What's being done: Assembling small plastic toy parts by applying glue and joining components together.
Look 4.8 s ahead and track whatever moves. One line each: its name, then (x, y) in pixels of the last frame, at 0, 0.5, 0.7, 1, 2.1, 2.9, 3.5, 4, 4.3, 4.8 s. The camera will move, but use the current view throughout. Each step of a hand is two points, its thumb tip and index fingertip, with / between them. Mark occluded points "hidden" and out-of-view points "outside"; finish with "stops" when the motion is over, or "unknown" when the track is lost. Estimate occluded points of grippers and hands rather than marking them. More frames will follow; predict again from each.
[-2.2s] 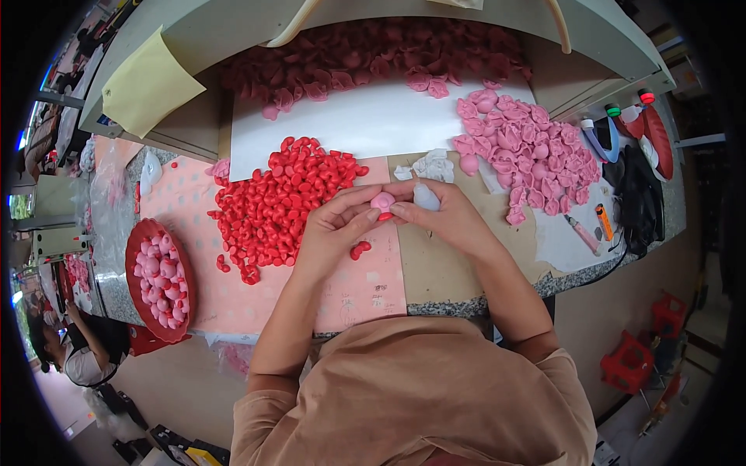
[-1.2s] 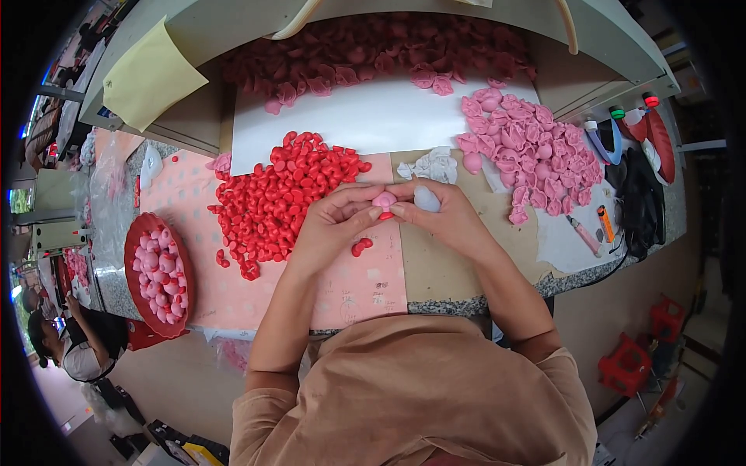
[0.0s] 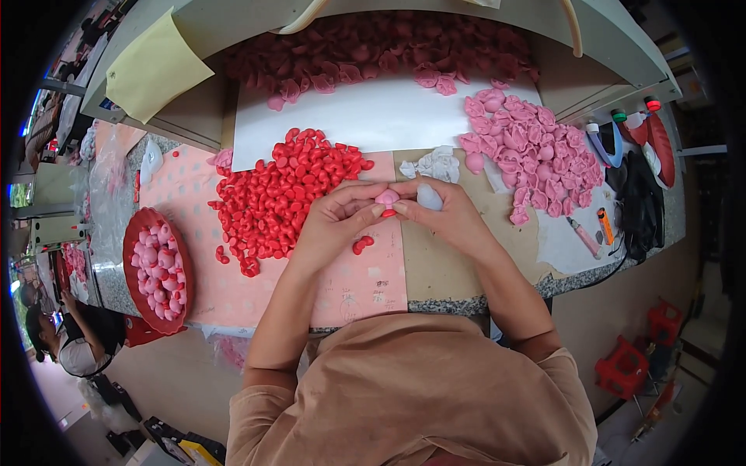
pink toy figure with red base: (387, 202) (385, 200) (345, 205) hidden hidden hidden hidden hidden hidden hidden
small translucent glue bottle: (429, 197) (432, 197) (437, 193) (439, 186) (491, 226) (498, 213) (474, 224) (429, 262) (407, 238) (411, 215)
orange lighter: (605, 225) (605, 225) (605, 225) (605, 225) (605, 225) (605, 225) (605, 225) (605, 225) (601, 220) (564, 206)
left hand: (378, 208)/(383, 187) (388, 215)/(392, 187) (353, 218)/(348, 185) (165, 243)/(149, 235) unknown
right hand: (400, 207)/(393, 190) (405, 198)/(398, 190) (408, 198)/(397, 188) (411, 187)/(401, 176) (488, 207)/(470, 193) (476, 205)/(464, 195) (454, 223)/(467, 194) (494, 276)/(520, 244) (602, 227)/(604, 220) (569, 208)/(559, 193)

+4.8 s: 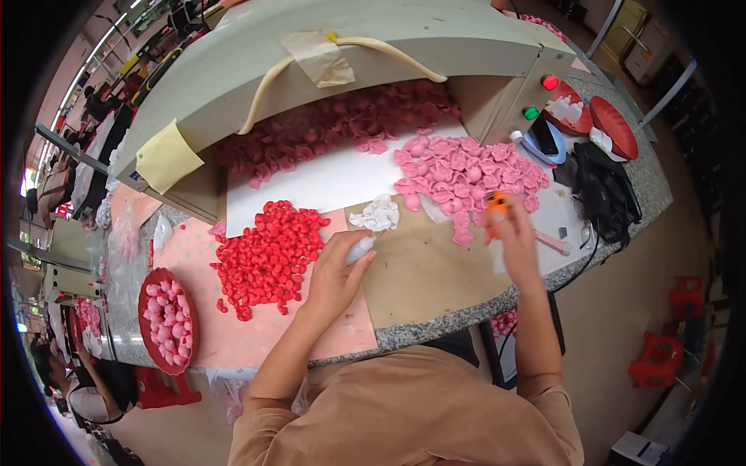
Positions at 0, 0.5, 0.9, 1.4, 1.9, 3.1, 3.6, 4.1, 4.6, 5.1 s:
small translucent glue bottle: (360, 249) (328, 241) (332, 242) (332, 243) (333, 244) (350, 252) (380, 236) (378, 222) (454, 213) (445, 220)
orange lighter: (497, 211) (385, 236) (383, 239) (381, 241) (379, 239) (559, 207) stops
left hand: (373, 256)/(367, 236) (328, 248)/(325, 225) (331, 251)/(329, 228) unknown
right hand: (500, 210)/(490, 202) (382, 209)/(372, 237) (382, 216)/(374, 218) (381, 218)/(374, 220) (377, 219)/(375, 224) (510, 198)/(503, 186) (381, 249)/(384, 223) (382, 235)/(380, 222) (435, 219)/(433, 208) (426, 226)/(424, 219)

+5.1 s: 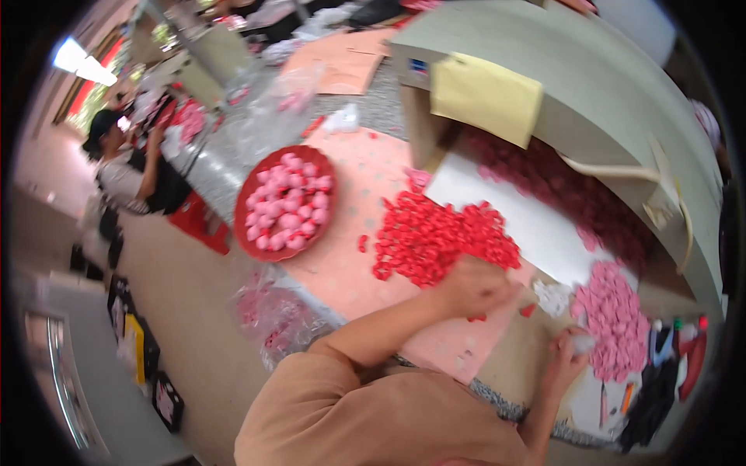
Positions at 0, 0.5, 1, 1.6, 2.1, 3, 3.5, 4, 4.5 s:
small translucent glue bottle: (582, 344) (597, 322) (600, 327) (533, 317) (528, 316) (586, 327) (587, 317) (557, 314) (522, 326)
crumpled white tissue: (551, 297) (551, 297) (559, 291) (543, 264) (538, 265) (536, 276) (568, 352) stops
left hand: (511, 284)/(485, 294) (498, 245)/(504, 239) (540, 294)/(541, 289) (525, 266)/(532, 268) (523, 272)/(527, 272) (516, 289)/(520, 281) (520, 396)/(528, 375) (452, 451)/(487, 420) outside
right hand: (568, 335)/(570, 328) (597, 321)/(597, 309) (603, 332)/(604, 313) (531, 321)/(532, 303) (524, 321)/(523, 305) (578, 330)/(588, 310) (576, 321)/(590, 304) (544, 314)/(556, 302) (520, 316)/(530, 313)

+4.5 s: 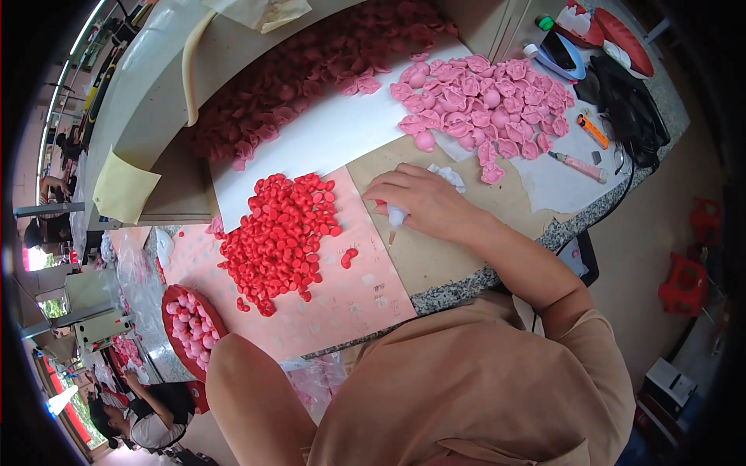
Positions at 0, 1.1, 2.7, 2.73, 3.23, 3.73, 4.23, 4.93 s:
small translucent glue bottle: (395, 216) (429, 186) (294, 174) (293, 177) (300, 184) (286, 190) (291, 214) (281, 200)
pile of red plastic parts: (279, 239) (274, 239) (298, 230) (297, 233) (303, 238) (300, 246) (296, 258) (285, 262)
left hand: outside (347, 194)/(320, 157) (266, 255)/(238, 243) (270, 255)/(241, 243) (234, 232)/(232, 224) (229, 233)/(224, 220) (231, 235)/(224, 220) (236, 236)/(234, 224)
right hand: (384, 210)/(386, 200) (408, 191)/(406, 181) (281, 185)/(269, 177) (281, 187)/(269, 179) (286, 196)/(274, 191) (278, 204)/(260, 195) (285, 230)/(265, 224) (273, 212)/(244, 202)

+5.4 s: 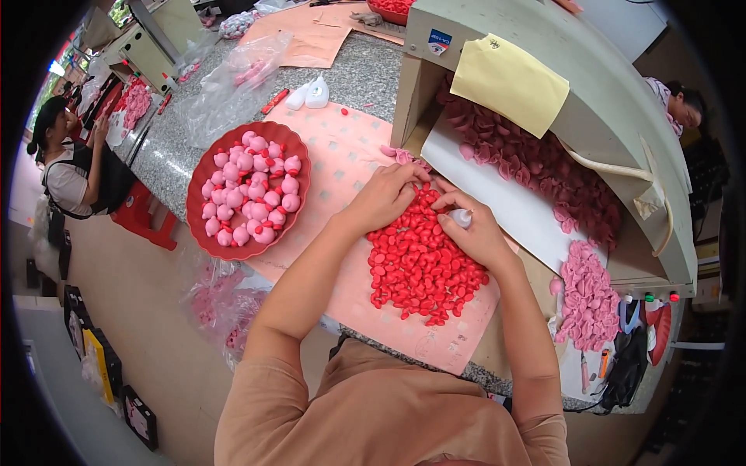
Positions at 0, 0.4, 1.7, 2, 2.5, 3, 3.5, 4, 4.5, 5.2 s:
small translucent glue bottle: (462, 217) (456, 226) (536, 274) (560, 308) (507, 264) (501, 268) (489, 252) (529, 274) (523, 275) (513, 279)
pile of red plastic parts: (422, 257) (422, 259) (438, 263) (438, 263) (427, 257) (428, 250) (417, 244) (413, 230) stops
small clump of pink plastic shells: (401, 156) (401, 156) (377, 152) hidden hidden hidden hidden hidden hidden hidden
left hand: (406, 185)/(420, 176) (402, 189)/(409, 175) (384, 162)/(380, 149) (436, 144)/(423, 128) (383, 182)/(376, 157) (431, 317)/(439, 242) (437, 309)/(448, 246) (462, 323)/(474, 289) (493, 294)/(495, 281) (483, 303)/(488, 290)
right hand: (445, 221)/(439, 209) (441, 230)/(441, 226) (518, 271)/(519, 263) (543, 302)/(544, 293) (491, 260)/(490, 238) (484, 257)/(482, 240) (475, 235)/(469, 230) (520, 253)/(517, 245) (515, 257)/(509, 250) (501, 261)/(498, 256)

